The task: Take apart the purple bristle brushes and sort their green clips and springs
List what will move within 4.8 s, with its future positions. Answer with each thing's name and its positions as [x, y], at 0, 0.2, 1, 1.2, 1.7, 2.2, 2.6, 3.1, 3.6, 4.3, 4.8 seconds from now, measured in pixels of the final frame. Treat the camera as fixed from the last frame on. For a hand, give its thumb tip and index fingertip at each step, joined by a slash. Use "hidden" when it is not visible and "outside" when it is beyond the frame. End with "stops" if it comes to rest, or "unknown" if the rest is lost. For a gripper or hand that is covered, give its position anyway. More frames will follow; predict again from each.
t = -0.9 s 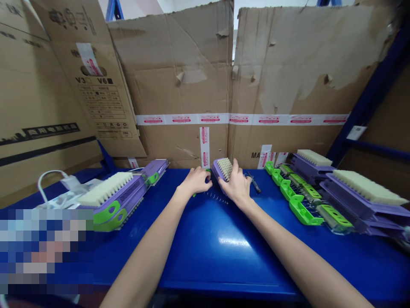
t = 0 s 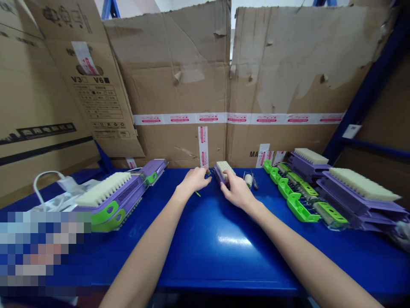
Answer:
flat green slotted plate: [197, 194] [197, 194] [235, 179] [236, 179] [237, 174] [239, 168] [240, 162] [218, 195] stops
small whitish roller insert: [248, 180] [248, 180] hidden hidden hidden hidden hidden hidden [246, 176] [235, 165] [219, 172]
left hand: [210, 177]/[209, 173] [209, 170]/[206, 158] [218, 177]/[218, 171] [220, 176]/[220, 170] [227, 177]/[221, 179] [226, 173]/[223, 177] [220, 165]/[218, 177] [214, 175]/[208, 176] [216, 181]/[205, 188] [211, 176]/[207, 175] [218, 167]/[218, 169]
right hand: [223, 184]/[221, 174] [218, 185]/[218, 172] [233, 167]/[232, 163] [234, 168]/[228, 166] unknown

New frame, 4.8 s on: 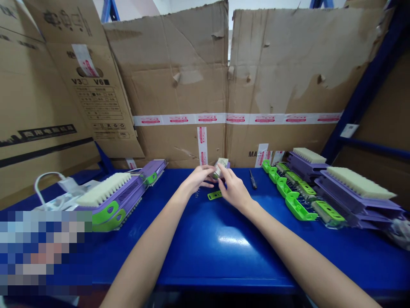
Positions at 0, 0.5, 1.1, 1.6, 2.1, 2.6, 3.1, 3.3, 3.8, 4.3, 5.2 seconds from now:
green end clip: [204, 173] [204, 173] [204, 173] [204, 173] [204, 173] [200, 170] [196, 167] [193, 166] [190, 166] [187, 165] [187, 165]
small whitish roller insert: [218, 172] [188, 162] [177, 169] [170, 167] stops
left hand: [217, 167]/[216, 169] [193, 163]/[186, 161] [176, 172]/[174, 170] [173, 174]/[170, 169] [195, 170]/[192, 166] [201, 174]/[197, 172] [196, 173]/[194, 173] [192, 172]/[190, 173] [190, 171]/[185, 167] [180, 167]/[173, 166] [184, 170]/[187, 168]
right hand: [220, 180]/[216, 163] [223, 184]/[216, 165] [223, 183]/[216, 165] [224, 182]/[218, 166] [230, 179]/[227, 166] stops

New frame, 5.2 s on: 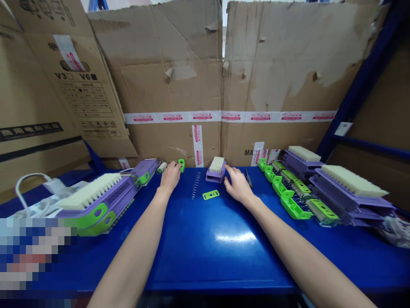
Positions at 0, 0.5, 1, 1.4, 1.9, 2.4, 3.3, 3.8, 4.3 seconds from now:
metal coil spring: [195, 186] [195, 186] [182, 176] [171, 168] [173, 172] stops
flat green slotted plate: [211, 194] [211, 194] [211, 194] [211, 194] [211, 195] [199, 190] [163, 160] hidden hidden
left hand: [179, 169]/[182, 167] [181, 167]/[179, 164] [186, 164]/[184, 164] [172, 168]/[166, 169] [211, 196]/[207, 190] [194, 186]/[196, 187] [166, 164]/[159, 164] [171, 163]/[167, 166] [183, 168]/[179, 164]

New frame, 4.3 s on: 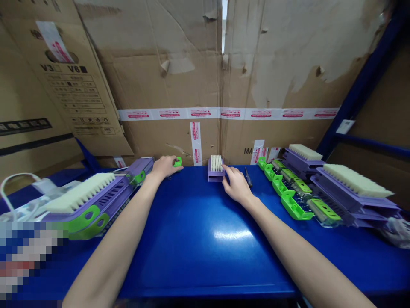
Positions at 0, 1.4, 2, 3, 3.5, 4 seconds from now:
purple bristle brush body: [216, 167] [216, 167] [216, 167] [219, 163] [224, 172] [225, 170]
purple brush with green clip: [140, 169] hidden [182, 158] [191, 172] stops
right hand: [225, 177]/[221, 166] [225, 177]/[221, 166] [225, 178]/[221, 166] [236, 171]/[234, 161] [237, 170]/[235, 160] [242, 168]/[241, 158]

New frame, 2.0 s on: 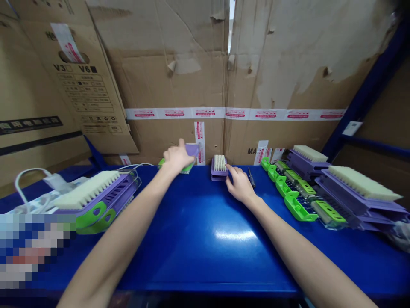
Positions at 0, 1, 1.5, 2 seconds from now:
purple bristle brush body: [219, 167] [222, 163] [228, 171] [228, 170]
purple brush with green clip: [186, 157] [195, 170] stops
left hand: [194, 155]/[181, 145] [230, 172]/[223, 161] [221, 170]/[221, 163] [220, 164]/[220, 163]
right hand: [228, 177]/[225, 165] [239, 171]/[237, 160] [241, 169]/[239, 160] [246, 168]/[244, 158]

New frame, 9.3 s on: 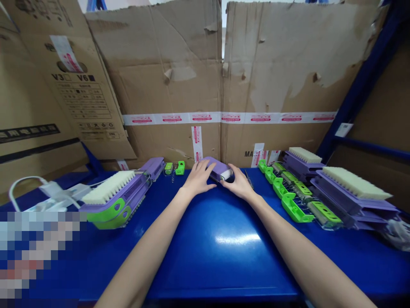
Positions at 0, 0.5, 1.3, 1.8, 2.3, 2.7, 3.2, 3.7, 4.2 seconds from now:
purple brush with green clip: [215, 169] [208, 172] [205, 175] stops
small dark screwdriver: [249, 180] [247, 179] [244, 177] [250, 168] [242, 169] [245, 168] [239, 170] [230, 176] [229, 178]
left hand: [214, 185]/[215, 164] [211, 182]/[214, 165] [213, 180]/[210, 171] [212, 180]/[213, 171] [211, 180]/[213, 169] [212, 180]/[213, 169] [217, 178]/[214, 167] [220, 174]/[219, 166] [220, 173]/[219, 168]
right hand: [221, 182]/[227, 164] [230, 179]/[232, 158] [250, 182]/[247, 174] [246, 163]/[241, 164] [242, 169]/[237, 169] [246, 166]/[240, 168] [243, 168]/[236, 167] [231, 179]/[228, 174] [231, 182]/[229, 175]

